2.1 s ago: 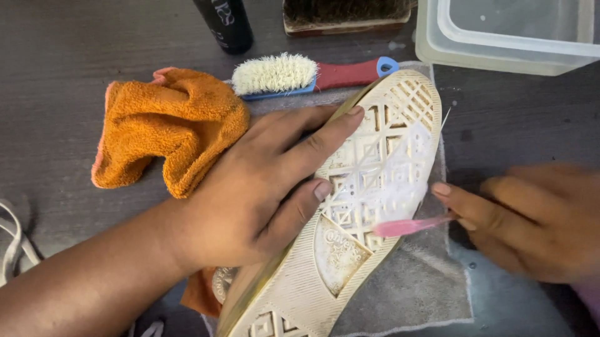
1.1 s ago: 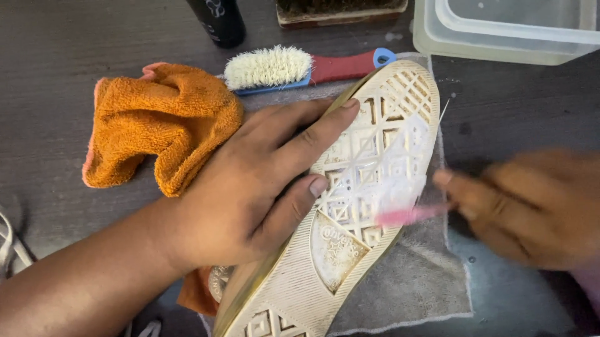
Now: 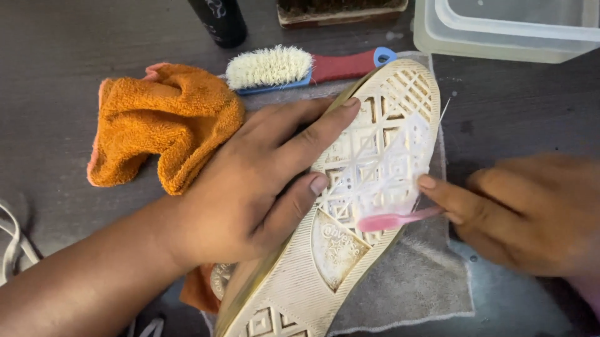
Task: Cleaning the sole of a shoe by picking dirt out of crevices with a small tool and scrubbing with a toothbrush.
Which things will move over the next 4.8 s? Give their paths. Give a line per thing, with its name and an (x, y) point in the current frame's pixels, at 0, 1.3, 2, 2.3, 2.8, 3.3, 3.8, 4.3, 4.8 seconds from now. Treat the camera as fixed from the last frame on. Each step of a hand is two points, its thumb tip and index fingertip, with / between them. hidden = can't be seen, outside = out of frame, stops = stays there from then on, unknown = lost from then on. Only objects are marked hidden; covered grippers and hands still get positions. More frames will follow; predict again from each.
pink toothbrush: (401, 219) (394, 220) (399, 191) (386, 200) (397, 193) (409, 190) (412, 192) (414, 193) (411, 202)
right hand: (455, 209)/(430, 182) (448, 211)/(421, 183) (456, 178)/(433, 155) (441, 188)/(418, 169) (452, 180)/(432, 163) (469, 177)/(439, 152) (471, 175)/(441, 156) (466, 177)/(442, 159) (465, 182)/(441, 175)

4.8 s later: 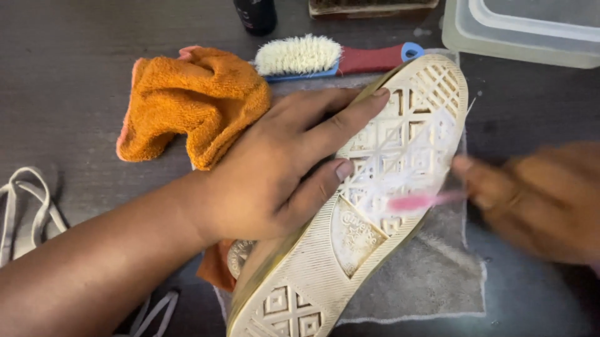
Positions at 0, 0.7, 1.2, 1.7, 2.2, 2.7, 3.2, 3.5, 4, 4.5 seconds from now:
pink toothbrush: (427, 199) (402, 210) (401, 194) (397, 211) (392, 218) (384, 216) (385, 209) (391, 212) (386, 210) (382, 207)
right hand: (484, 183)/(462, 173) (454, 202)/(431, 173) (460, 189)/(442, 167) (456, 209)/(429, 177) (448, 214)/(422, 183) (438, 219)/(414, 183) (443, 214)/(417, 177) (445, 214)/(420, 179) (445, 211)/(416, 177) (435, 210)/(418, 176)

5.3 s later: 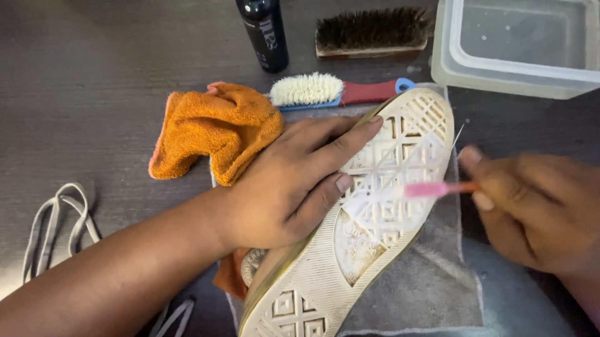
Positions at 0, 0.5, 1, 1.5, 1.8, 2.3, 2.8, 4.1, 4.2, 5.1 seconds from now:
pink toothbrush: (443, 188) (436, 158) (424, 167) (418, 175) (425, 169) (424, 181) (404, 195) (420, 170) (424, 184) (443, 146)
white-soled sneaker: (356, 219) (361, 219) (366, 219) (368, 220) (368, 219) (367, 219) (369, 216) stops
right hand: (480, 185)/(467, 153) (502, 179)/(473, 147) (487, 192)/(459, 164) (476, 198)/(452, 168) (484, 187)/(463, 164) (478, 193)/(461, 168) (468, 217)/(435, 186) (480, 187)/(456, 163) (481, 191)/(456, 173) (505, 163)/(474, 140)

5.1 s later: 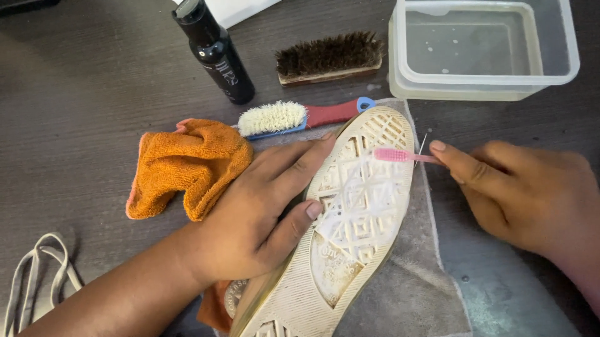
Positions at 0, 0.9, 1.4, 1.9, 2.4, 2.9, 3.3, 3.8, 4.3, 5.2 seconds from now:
pink toothbrush: (412, 156) (404, 194) (419, 154) (429, 155) (429, 173) (422, 201) (424, 141) (405, 191) (372, 244) (386, 207)
right hand: (472, 166)/(438, 149) (457, 199)/(438, 182) (463, 171)/(446, 144) (478, 168)/(457, 141) (481, 179)/(460, 155) (471, 196)/(447, 176) (471, 154)/(452, 131) (464, 196)/(433, 180) (444, 230)/(399, 223) (459, 231)/(413, 189)

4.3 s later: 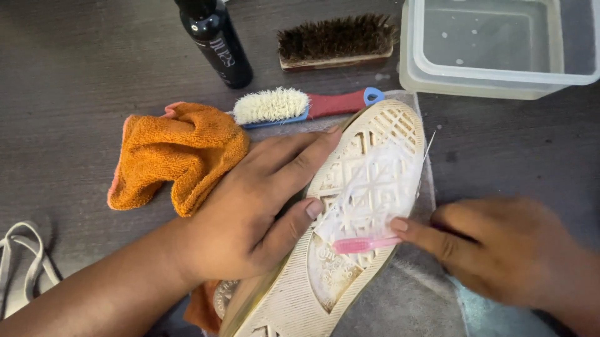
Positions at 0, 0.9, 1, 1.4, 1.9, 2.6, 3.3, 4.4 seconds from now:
pink toothbrush: (370, 243) (386, 204) (420, 133) (391, 170) (405, 128) (422, 116) (409, 134) (395, 129)
right hand: (446, 232)/(401, 224) (459, 233)/(416, 188) (474, 153)/(451, 129) (446, 195)/(425, 171) (463, 159)/(443, 132) (466, 156)/(450, 123) (457, 164)/(443, 134) (445, 183)/(426, 134)

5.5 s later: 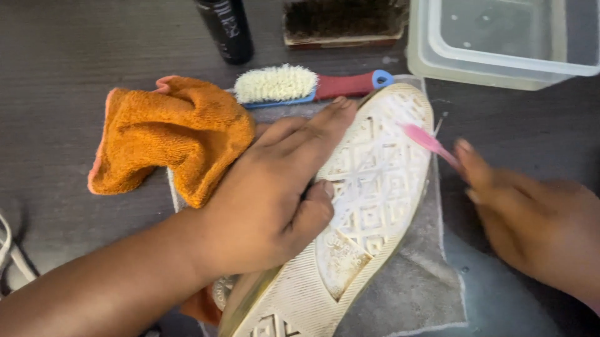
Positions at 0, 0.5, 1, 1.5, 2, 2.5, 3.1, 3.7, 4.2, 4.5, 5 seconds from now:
pink toothbrush: (438, 148) (437, 147) (444, 146) (434, 143) (449, 139) (452, 135) (437, 126) (415, 119) (391, 204) (399, 187) (408, 186)
right hand: (479, 199)/(466, 153) (477, 195)/(462, 153) (487, 197)/(468, 156) (479, 192)/(461, 151) (487, 191)/(472, 147) (493, 184)/(474, 143) (478, 181)/(466, 138) (458, 181)/(446, 129) (447, 238)/(423, 202) (459, 230)/(432, 191) (471, 201)/(440, 177)

